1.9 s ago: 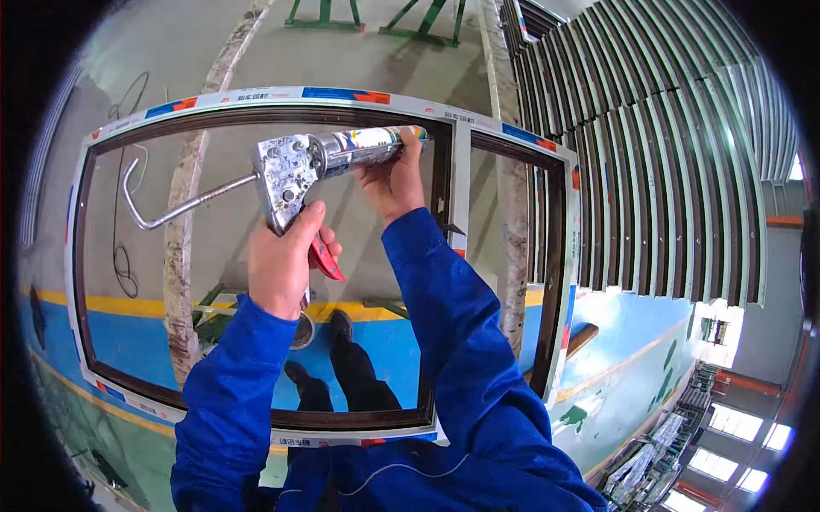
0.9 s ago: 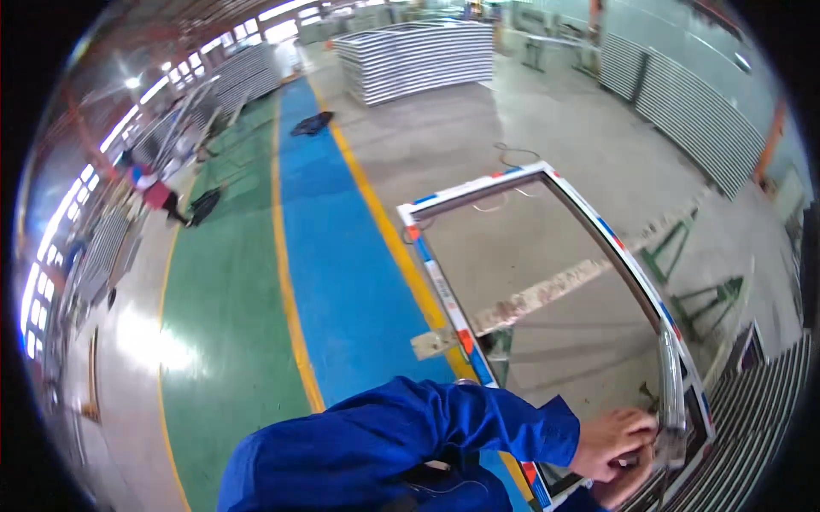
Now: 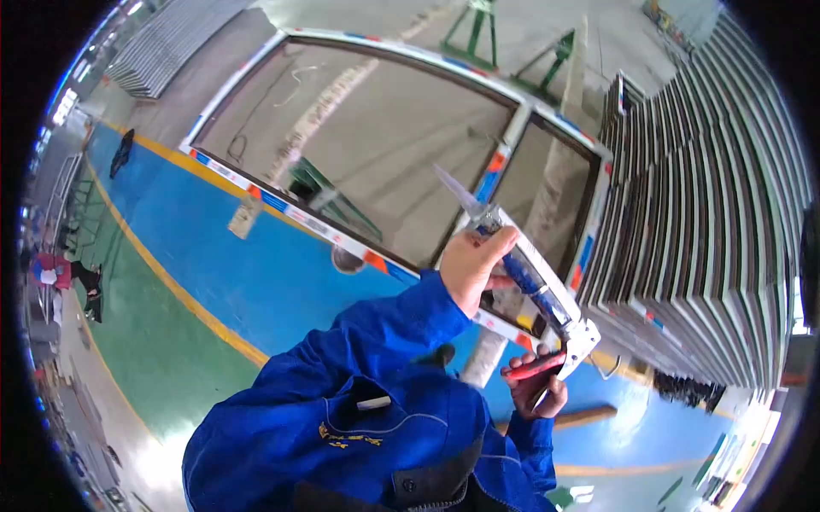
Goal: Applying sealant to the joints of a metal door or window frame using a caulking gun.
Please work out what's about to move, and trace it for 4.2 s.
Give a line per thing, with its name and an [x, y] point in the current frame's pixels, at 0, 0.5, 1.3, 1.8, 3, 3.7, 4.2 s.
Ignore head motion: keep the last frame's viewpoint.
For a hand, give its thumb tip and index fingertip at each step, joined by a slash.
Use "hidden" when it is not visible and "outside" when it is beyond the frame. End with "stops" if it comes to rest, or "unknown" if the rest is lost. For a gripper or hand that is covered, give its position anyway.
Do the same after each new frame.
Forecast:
metal caulking gun with red trigger: [548, 298] [588, 330] [565, 287] [560, 282] stops
left hand: [512, 231]/[513, 241] [542, 285]/[551, 301] [496, 277]/[513, 287] [489, 275]/[506, 284] stops
right hand: [558, 380]/[544, 346] [604, 392]/[596, 367] [604, 321]/[583, 312] [599, 312]/[579, 310] [596, 311]/[582, 312] stops

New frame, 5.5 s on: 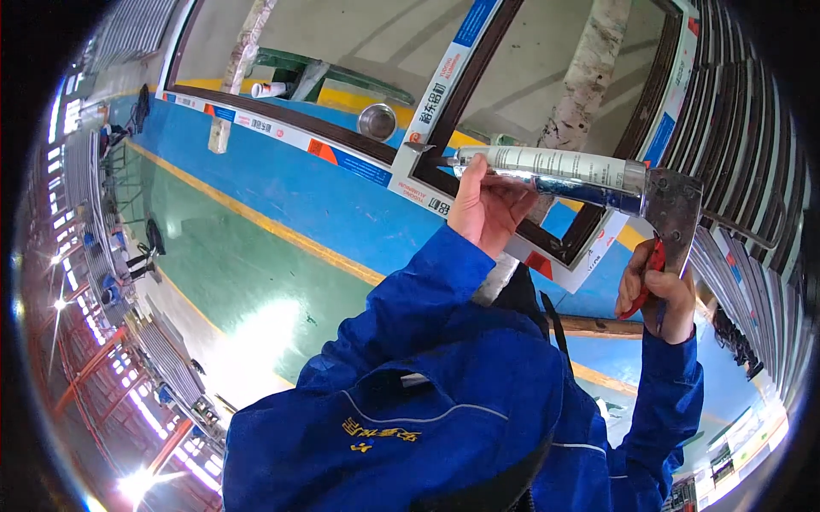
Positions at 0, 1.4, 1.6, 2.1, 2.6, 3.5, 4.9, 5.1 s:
metal caulking gun with red trigger: [615, 184] [561, 179] [561, 202] [666, 323] [683, 141] [621, 32] [639, 35] [639, 35]
left hand: [475, 154]/[510, 158] [441, 160]/[493, 159] [454, 163]/[498, 174] [563, 164]/[587, 191] [522, 66]/[524, 48] [515, 55]/[514, 49] stops
right hand: [657, 276]/[640, 257] [605, 352]/[606, 286] [581, 409]/[599, 298] [607, 411]/[632, 348] [632, 212]/[647, 163] [591, 60]/[592, 44] [613, 59]/[609, 42] [614, 59]/[609, 42]

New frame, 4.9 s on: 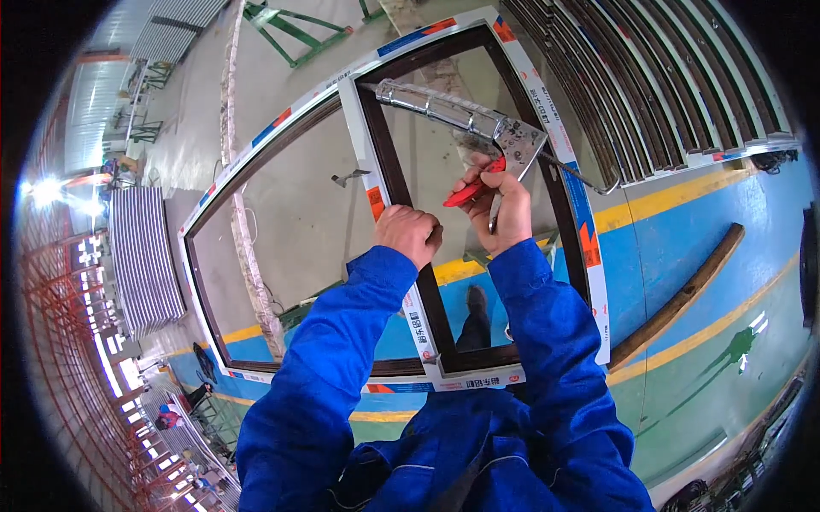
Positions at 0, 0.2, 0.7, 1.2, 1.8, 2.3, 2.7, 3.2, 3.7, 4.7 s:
metal caulking gun with red trigger: [484, 124] [485, 124] [487, 122] [491, 125] [487, 121] [489, 122] [486, 118] [397, 70] [329, 78] [457, 311]
left hand: [435, 236]/[433, 231] [435, 235]/[433, 231] [436, 234]/[433, 230] [437, 234]/[431, 232] [437, 234]/[432, 229] [436, 231]/[431, 230] [436, 231]/[431, 229] [440, 227]/[433, 230] [443, 227]/[433, 232] [513, 401]/[520, 340]
right hand: [489, 176]/[475, 158] [489, 176]/[476, 158] [492, 177]/[478, 160] [495, 178]/[482, 162] [494, 175]/[479, 161] [497, 180]/[483, 164] [494, 179]/[482, 165] [442, 135]/[439, 126] [398, 107]/[406, 97] [478, 387]/[506, 349]

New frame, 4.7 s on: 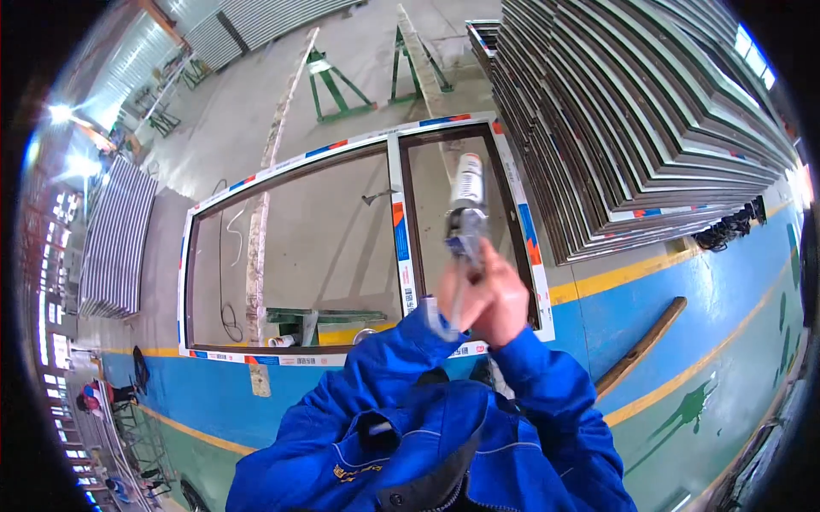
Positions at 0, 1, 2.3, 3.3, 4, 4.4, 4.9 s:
metal caulking gun with red trigger: [466, 218] [398, 291] [435, 279] [432, 279] [435, 277] [435, 275] [494, 272]
left hand: [495, 271]/[495, 252] [344, 313]/[381, 308] [398, 286]/[404, 295] [397, 286]/[401, 295] [400, 286]/[403, 295] [400, 285]/[405, 294] [460, 295]/[464, 295]
right hand: [469, 284]/[489, 240] [476, 298]/[459, 299] [502, 300]/[486, 303] [499, 300]/[483, 301] [500, 300]/[485, 299] [502, 300]/[484, 298] [534, 306]/[507, 294]

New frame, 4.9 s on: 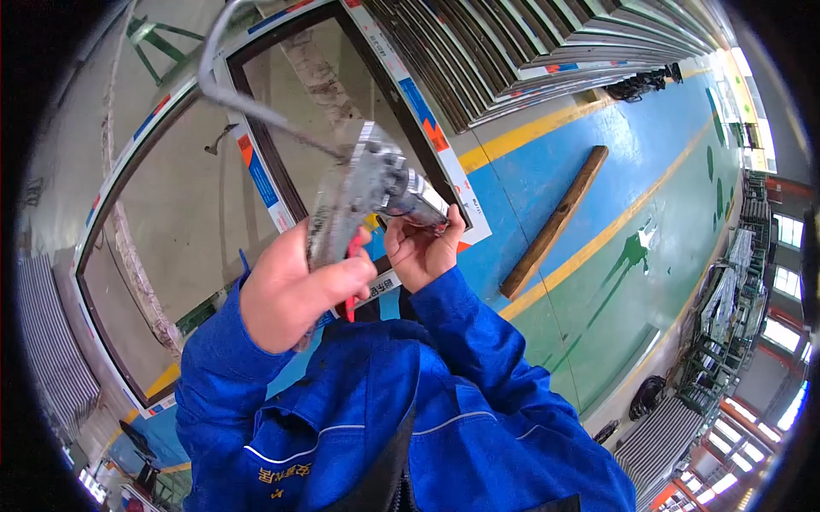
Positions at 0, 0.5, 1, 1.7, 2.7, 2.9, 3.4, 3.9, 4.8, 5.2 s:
metal caulking gun with red trigger: [391, 187] [240, 254] [244, 112] [269, 87] [272, 86] [271, 88] [271, 87] stops
left hand: [351, 265]/[359, 252] [253, 354]/[258, 317] [273, 144]/[271, 132] [293, 109]/[290, 103] [289, 99]/[297, 99] [288, 100]/[297, 100] [287, 101]/[296, 100] [284, 104]/[292, 104] stops
right hand: [457, 206]/[416, 201] [368, 178]/[332, 197] [461, 171]/[475, 165] [459, 175]/[469, 172] stops

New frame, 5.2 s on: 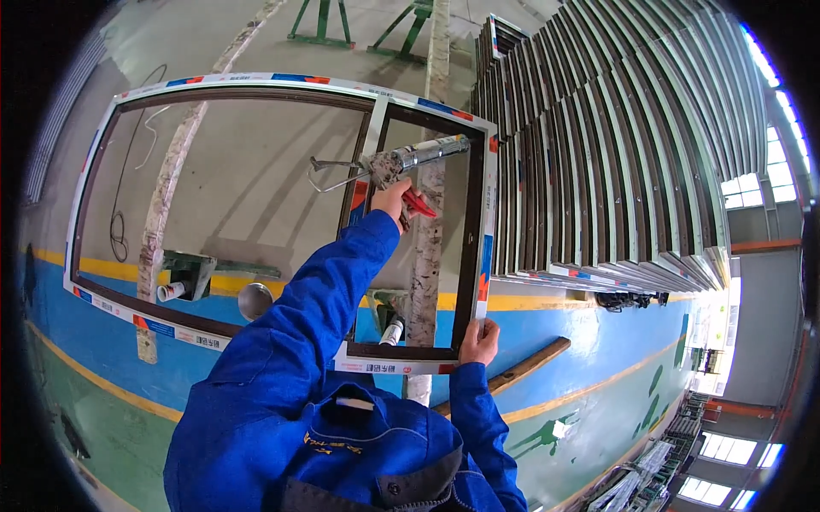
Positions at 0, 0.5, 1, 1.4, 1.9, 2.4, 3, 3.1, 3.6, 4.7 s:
metal caulking gun with red trigger: [405, 159] [456, 123] [420, 131] [302, 286] [202, 413] [175, 460] [179, 388] [182, 375] [188, 342] [195, 343]
left hand: [408, 181]/[411, 185] [452, 145]/[442, 149] [425, 179]/[419, 187] [306, 408]/[315, 387] outside/[213, 487] outside/[190, 506] [184, 413]/[185, 415] [187, 399]/[184, 400] [187, 365]/[184, 363] [258, 432]/[255, 431]
right hand: [476, 321]/[484, 322] [474, 320]/[482, 322] [472, 320]/[482, 318] [474, 353]/[488, 346] [462, 405]/[473, 398] [347, 413]/[352, 399] [312, 397]/[315, 380] [305, 403]/[309, 385] [283, 417]/[287, 404] [270, 369]/[272, 367]

